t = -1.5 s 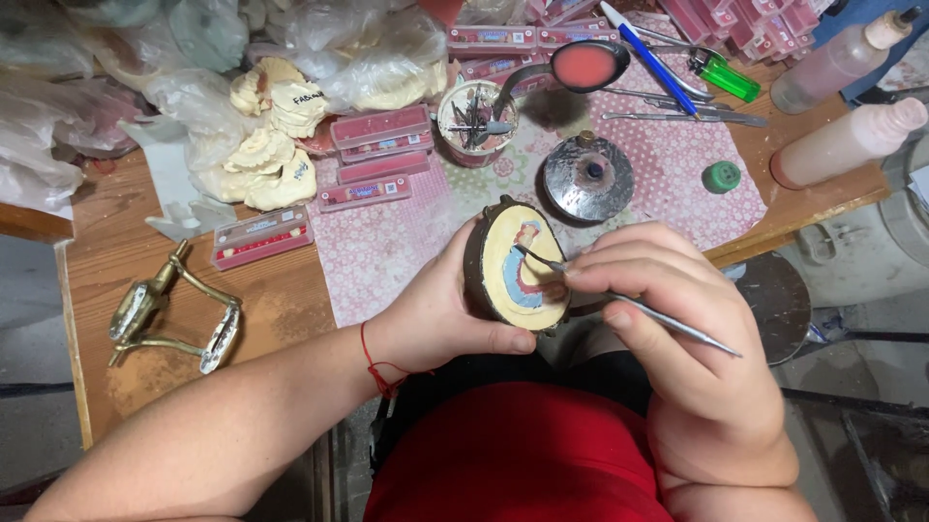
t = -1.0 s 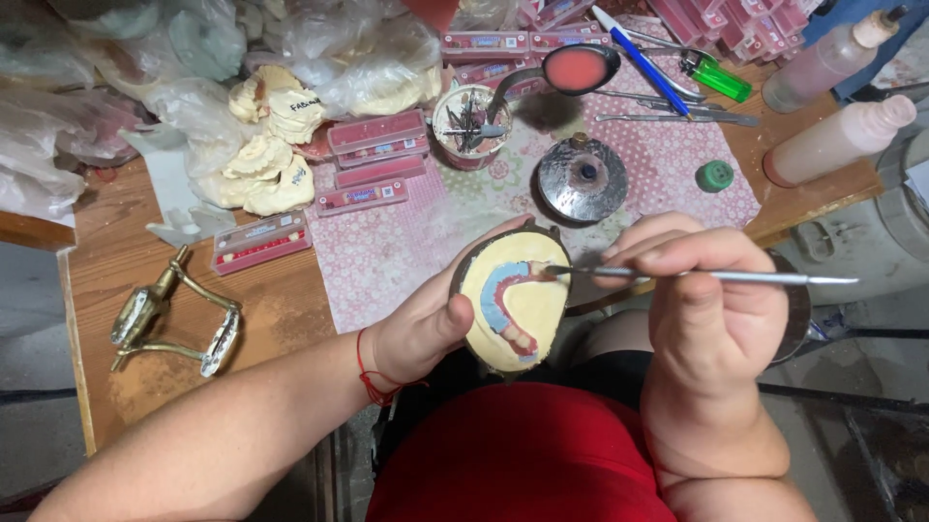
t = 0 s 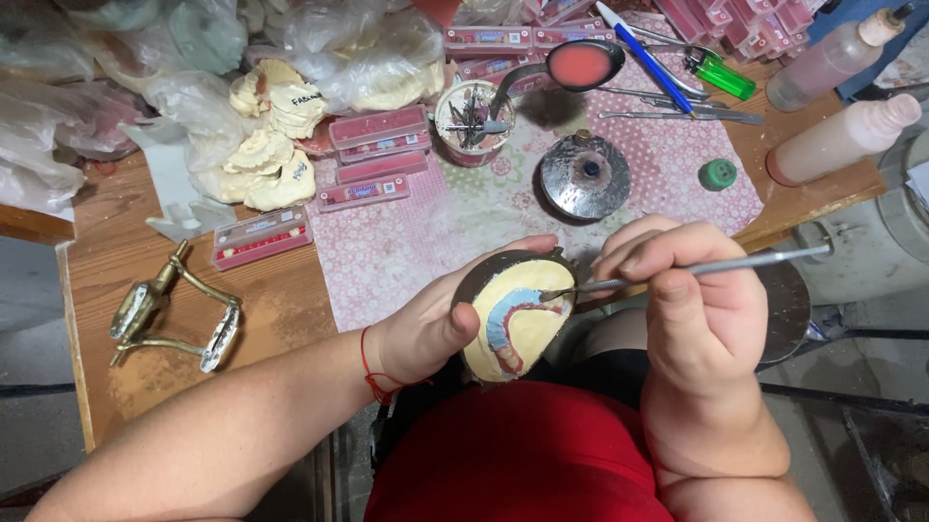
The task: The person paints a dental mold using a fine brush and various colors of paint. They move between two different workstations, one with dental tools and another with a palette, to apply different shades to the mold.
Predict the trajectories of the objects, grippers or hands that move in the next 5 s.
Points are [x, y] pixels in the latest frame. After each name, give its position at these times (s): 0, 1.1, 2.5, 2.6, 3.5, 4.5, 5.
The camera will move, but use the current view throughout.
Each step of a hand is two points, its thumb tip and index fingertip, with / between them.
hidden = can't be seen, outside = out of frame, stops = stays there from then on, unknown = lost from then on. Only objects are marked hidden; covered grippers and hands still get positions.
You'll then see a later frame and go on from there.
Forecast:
dental mold in round metal flask: [517, 315] [516, 316] [510, 257] [511, 259] [519, 270] stops
metal wax carving tool: [688, 271] [710, 190] [664, 209] [664, 209] [664, 210] [582, 314] [583, 308]
left hand: [468, 315]/[550, 241] [463, 302]/[542, 243] [490, 314]/[491, 200] [484, 311]/[498, 202] [497, 323]/[504, 206] [486, 330]/[510, 209] [489, 331]/[513, 207]
right hand: [668, 280]/[633, 271] [714, 187]/[684, 172] [662, 198]/[648, 190] [665, 198]/[649, 191] [669, 198]/[649, 192] [589, 332]/[560, 313] [591, 330]/[565, 302]

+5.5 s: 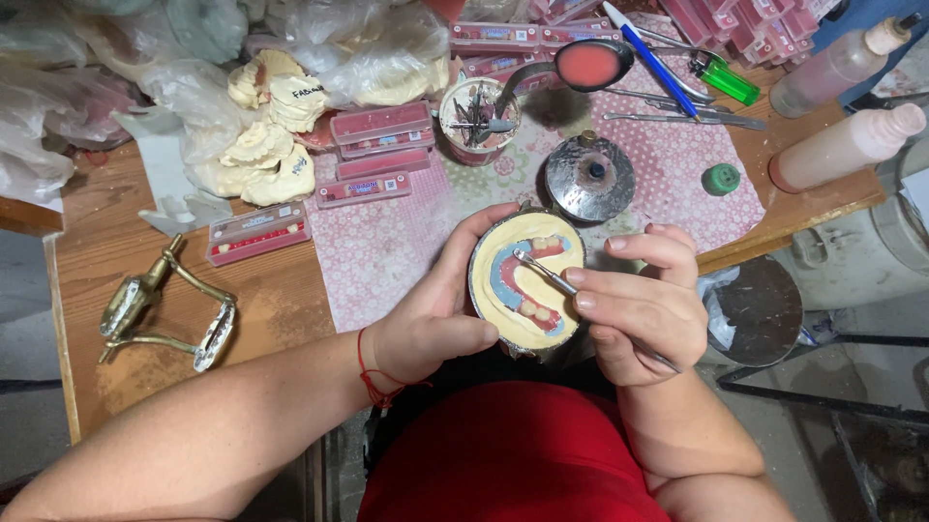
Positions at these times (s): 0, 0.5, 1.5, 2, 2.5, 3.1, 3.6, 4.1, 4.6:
metal wax carving tool: [595, 310] [594, 318] [596, 299] [605, 297] [687, 215] [671, 216] [672, 218] [671, 219] [660, 240]
left hand: [496, 336]/[514, 211] [493, 338]/[514, 212] [491, 338]/[514, 215] [495, 340]/[518, 218] [492, 323]/[510, 215] [482, 329]/[516, 213] [479, 327]/[516, 216] stops
right hand: [605, 328]/[578, 306] [598, 336]/[576, 315] [619, 344]/[601, 318] [608, 374]/[575, 301] [693, 216]/[675, 194] [683, 217]/[664, 202] [684, 219]/[660, 204] [683, 219]/[660, 205] [669, 249]/[649, 225]

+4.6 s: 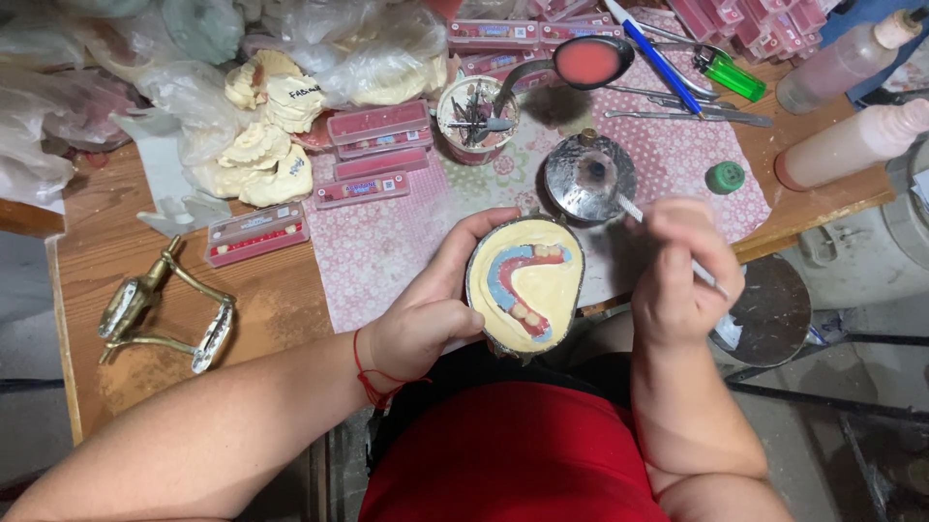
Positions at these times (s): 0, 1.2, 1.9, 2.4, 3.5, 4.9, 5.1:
metal wax carving tool: [663, 239] [584, 317] [586, 313] [587, 311] [586, 325] [600, 325] [652, 291]
right hand: [672, 249]/[651, 224] [605, 344]/[576, 324] [603, 338]/[579, 318] [605, 339]/[582, 319] [601, 351]/[578, 328] [627, 345]/[605, 338] [674, 323]/[661, 291]

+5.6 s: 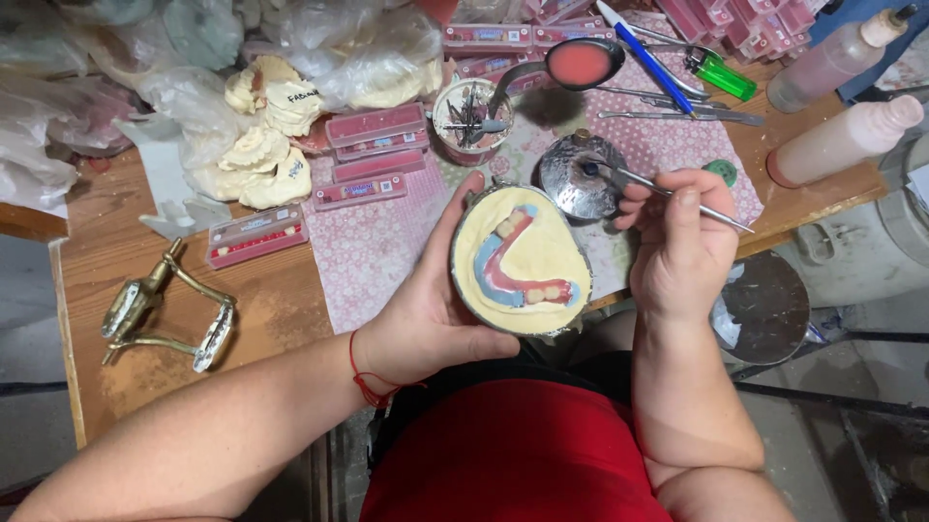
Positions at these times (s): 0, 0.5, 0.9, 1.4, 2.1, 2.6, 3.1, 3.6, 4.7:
dental mold in round metal flask: [520, 261] [518, 276] [519, 273] [516, 276] [510, 265] [509, 263] [507, 263] [509, 266] [509, 277]
metal wax carving tool: [674, 197] [669, 200] [669, 201] [675, 206] [653, 362] [639, 362] [640, 366] [634, 378] [669, 338]
left hand: [509, 348]/[468, 181] [515, 365]/[475, 213] [518, 351]/[484, 198] [521, 359]/[481, 210] [518, 347]/[472, 206] [517, 345]/[467, 205] [517, 346]/[470, 206] [509, 350]/[474, 215] [493, 341]/[497, 228]
right hand: [688, 188]/[667, 184] [664, 193]/[663, 184] [667, 196]/[661, 187] [680, 198]/[666, 191] [654, 372]/[623, 353] [637, 368]/[614, 349] [640, 376]/[617, 355] [639, 401]/[619, 360] [675, 348]/[651, 328]

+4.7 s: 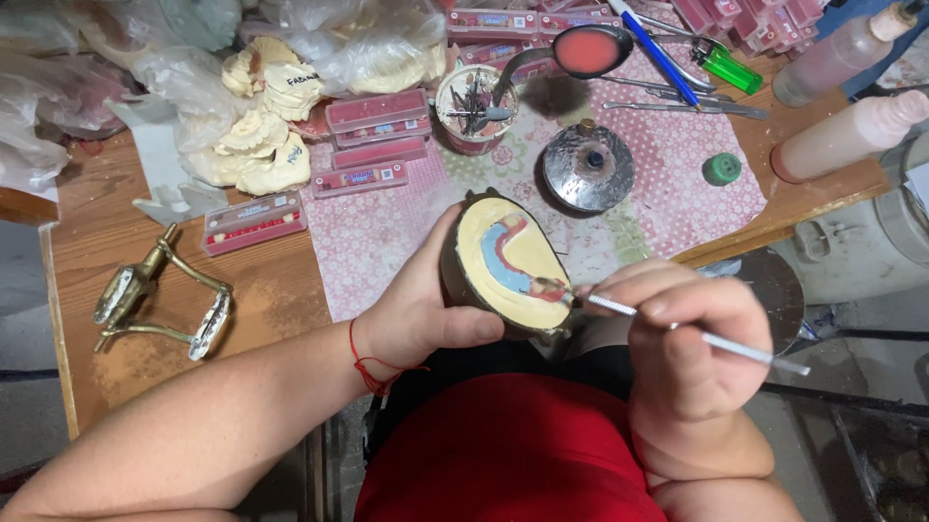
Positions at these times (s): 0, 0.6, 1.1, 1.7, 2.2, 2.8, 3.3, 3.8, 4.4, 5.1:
dental mold in round metal flask: [509, 265] [507, 288] [509, 292] [507, 285] [507, 290] [504, 288] [501, 276] [485, 255] [441, 260] hidden
metal wax carving tool: [672, 326] [635, 281] [636, 282] [657, 324] [660, 312] [645, 299] [648, 285] [725, 164] [674, 182] hidden
left hand: [493, 328]/[498, 215] [479, 310]/[525, 254] [486, 307]/[535, 276] [486, 300]/[534, 266] [480, 302]/[541, 278] [474, 298]/[559, 277] [469, 292]/[533, 261] [458, 278]/[499, 226] [377, 238]/[481, 245] unknown
right hand: [679, 336]/[654, 317] [653, 281]/[623, 280] [653, 285]/[622, 280] [663, 333]/[627, 319] [667, 323]/[633, 311] [662, 307]/[627, 295] [604, 313]/[606, 310] [706, 178]/[731, 116] [691, 184]/[689, 169] outside

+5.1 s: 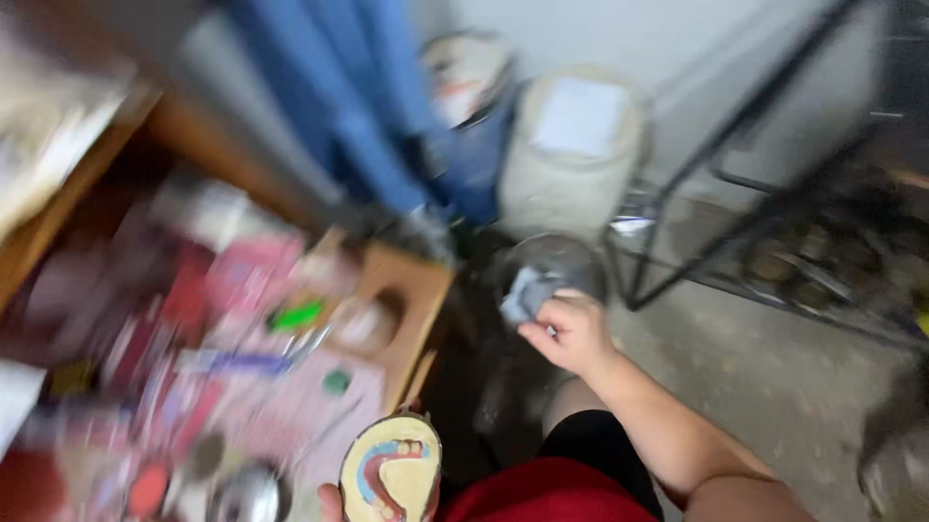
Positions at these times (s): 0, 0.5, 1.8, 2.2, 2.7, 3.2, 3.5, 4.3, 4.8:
right hand: [521, 329]/[547, 340] outside outside outside outside outside outside outside outside

